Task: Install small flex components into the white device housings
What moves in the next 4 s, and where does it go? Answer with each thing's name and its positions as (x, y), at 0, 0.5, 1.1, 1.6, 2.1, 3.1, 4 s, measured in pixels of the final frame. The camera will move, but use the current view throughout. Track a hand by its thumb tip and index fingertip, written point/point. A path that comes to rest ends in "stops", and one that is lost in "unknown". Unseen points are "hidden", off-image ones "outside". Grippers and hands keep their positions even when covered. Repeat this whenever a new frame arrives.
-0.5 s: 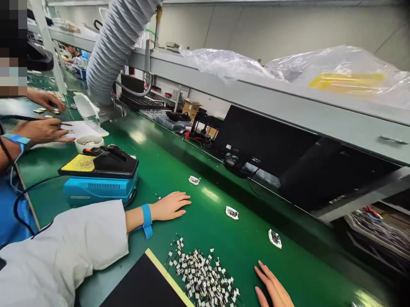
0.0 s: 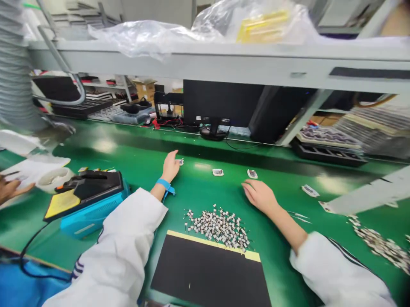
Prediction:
white device housing: (180, 161) (192, 169) (200, 185) stops
white device housing: (218, 172) (214, 172) (214, 173) (213, 187) stops
white device housing: (252, 174) (252, 174) (252, 174) (242, 171) (240, 177) (244, 195) (244, 195)
left hand: (184, 162)/(183, 155) (197, 172)/(196, 164) (204, 190)/(204, 180) (201, 190)/(203, 177) (197, 187)/(199, 175) (166, 188)/(165, 186) (193, 186)/(194, 186)
right hand: (243, 188)/(240, 186) (218, 176)/(217, 168) (215, 178)/(215, 166) (236, 175)/(239, 166) (240, 181)/(239, 169) (279, 218)/(275, 213) (275, 215)/(272, 214)

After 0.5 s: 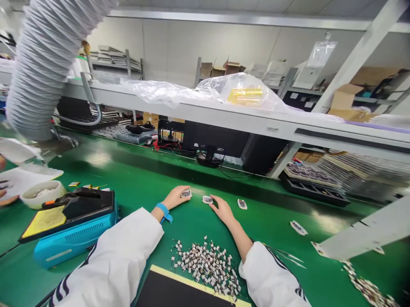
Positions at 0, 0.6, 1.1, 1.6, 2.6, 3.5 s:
white device housing: (186, 194) (192, 212) stops
white device housing: (208, 200) (207, 201) (205, 216) stops
white device housing: (242, 204) (242, 204) (234, 202) (232, 207) (236, 228) (236, 228)
black pry tool: hidden hidden hidden hidden (274, 259) (270, 251)
left hand: (190, 198)/(190, 190) (196, 219)/(197, 208) (192, 218)/(196, 204) (188, 215)/(192, 201) (157, 214)/(156, 211) (185, 213)/(186, 213)
right hand: (211, 205)/(211, 196) (208, 206)/(208, 194) (229, 205)/(232, 196) (232, 212)/(232, 199) (270, 259)/(268, 252) (267, 254)/(264, 253)

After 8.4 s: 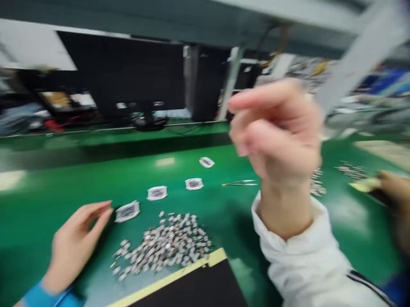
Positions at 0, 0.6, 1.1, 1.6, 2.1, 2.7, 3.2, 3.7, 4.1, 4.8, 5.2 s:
left hand: (113, 211)/(113, 205) (122, 218)/(128, 214) (124, 218)/(132, 213) (126, 217)/(133, 212) stops
right hand: (240, 133)/(215, 116) (162, 202)/(158, 197) (133, 219)/(129, 203) (133, 218)/(132, 205) stops

